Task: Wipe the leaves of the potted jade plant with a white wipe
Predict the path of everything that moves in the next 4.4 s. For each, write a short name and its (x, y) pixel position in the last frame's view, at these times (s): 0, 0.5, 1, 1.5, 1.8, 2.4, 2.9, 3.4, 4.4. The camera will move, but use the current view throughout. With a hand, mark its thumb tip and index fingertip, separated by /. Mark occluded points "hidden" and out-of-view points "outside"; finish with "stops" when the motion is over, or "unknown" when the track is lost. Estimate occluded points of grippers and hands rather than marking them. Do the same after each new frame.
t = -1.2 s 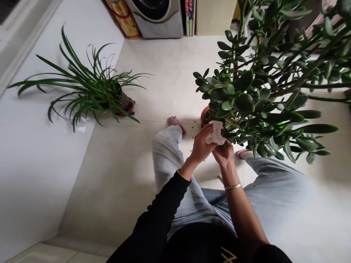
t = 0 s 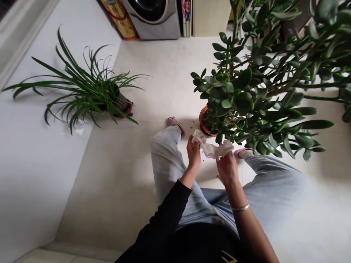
white wipe: (212, 149) (217, 140) (216, 142) (218, 141) (219, 141) (216, 142) (216, 142) (218, 143) (220, 141)
left hand: (200, 140)/(199, 134) (213, 130)/(217, 130) (211, 130)/(218, 131) (210, 129)/(217, 126) (208, 130)/(214, 126) (206, 132)/(212, 129) (206, 131)/(213, 129) (206, 131)/(213, 129) (205, 132)/(210, 129)
right hand: (228, 147)/(226, 143) (227, 136)/(226, 138) (227, 135)/(227, 140) (229, 133)/(227, 139) (231, 138)/(229, 140) (228, 137)/(230, 136) (231, 134)/(230, 138) (233, 138)/(230, 137) (238, 131)/(233, 130)

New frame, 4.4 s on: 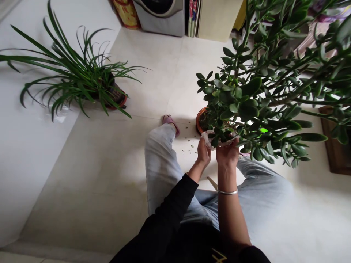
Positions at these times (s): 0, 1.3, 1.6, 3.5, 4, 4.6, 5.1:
white wipe: (218, 144) (218, 151) (219, 150) hidden (278, 161) (282, 158) (280, 158)
left hand: (204, 133)/(209, 132) (205, 138)/(211, 135) (208, 146)/(212, 142) unknown
right hand: (235, 136)/(231, 134) (237, 149)/(233, 146) (238, 143)/(235, 143) unknown

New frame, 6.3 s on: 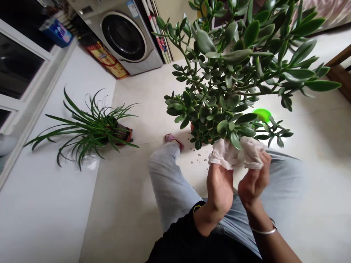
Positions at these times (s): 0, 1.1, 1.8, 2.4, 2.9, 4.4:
white wipe: (236, 154) (222, 149) (218, 146) (218, 144) (208, 153) (214, 134)
left hand: (217, 152)/(226, 143) (216, 147)/(223, 140) (214, 148)/(217, 142) (215, 148)/(217, 140) (199, 147)/(206, 143) (207, 131)/(219, 127)
right hand: (252, 166)/(250, 148) (235, 148)/(226, 145) (226, 157)/(223, 138) (224, 154)/(221, 136) (222, 174)/(218, 149) (214, 151)/(220, 131)

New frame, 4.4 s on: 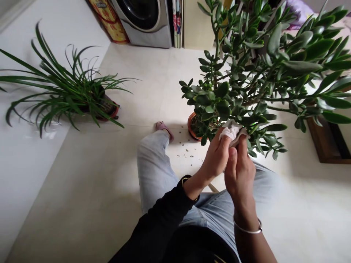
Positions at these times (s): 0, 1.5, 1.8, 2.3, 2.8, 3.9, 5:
white wipe: (233, 134) (226, 139) (225, 138) (225, 157) (226, 141) (222, 142) (225, 127)
left hand: (230, 129)/(240, 128) (227, 139)/(230, 140) (225, 139)/(231, 138) (221, 139)/(227, 131) (226, 138)/(229, 139) (222, 143)/(227, 137) (226, 128)/(227, 129)
right hand: (230, 150)/(236, 133) (223, 154)/(231, 135) (221, 153)/(228, 135) (229, 166)/(245, 167) (217, 160)/(223, 142) (219, 162)/(219, 150) (219, 140)/(220, 138)

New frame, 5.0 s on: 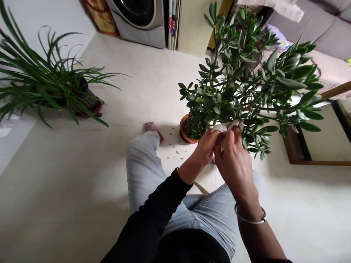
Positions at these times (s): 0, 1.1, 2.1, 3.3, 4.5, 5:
white wipe: (224, 130) (217, 139) (256, 138) (255, 149) (251, 146) (254, 162)
left hand: (225, 131)/(225, 132) (211, 139)/(214, 139) (240, 139)/(255, 124) (253, 149)/(255, 131) (244, 139)/(257, 140) (241, 156)/(241, 154)
right hand: (219, 142)/(219, 141) (214, 160)/(215, 149) unknown

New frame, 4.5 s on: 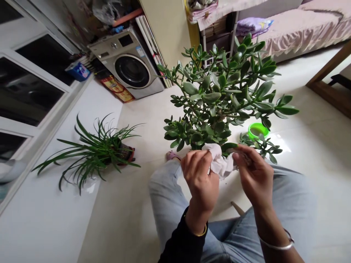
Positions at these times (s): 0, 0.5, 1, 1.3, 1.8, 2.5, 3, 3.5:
white wipe: (220, 161) (222, 179) (220, 169) (219, 166) (215, 165) (209, 154) (206, 156) (204, 191)
left hand: (207, 157)/(217, 154) (202, 178)/(199, 176) (212, 182)/(199, 162) (215, 172)/(204, 151) (212, 174)/(200, 152) (206, 158)/(210, 139) (210, 165)/(198, 135) (184, 185)/(176, 172)
right hand: (232, 155)/(233, 150) (250, 170)/(260, 162) (238, 152)/(242, 125) (230, 148)/(227, 139) (240, 151)/(231, 141) (216, 147)/(211, 135) (222, 154)/(204, 143) (214, 216)/(214, 206)

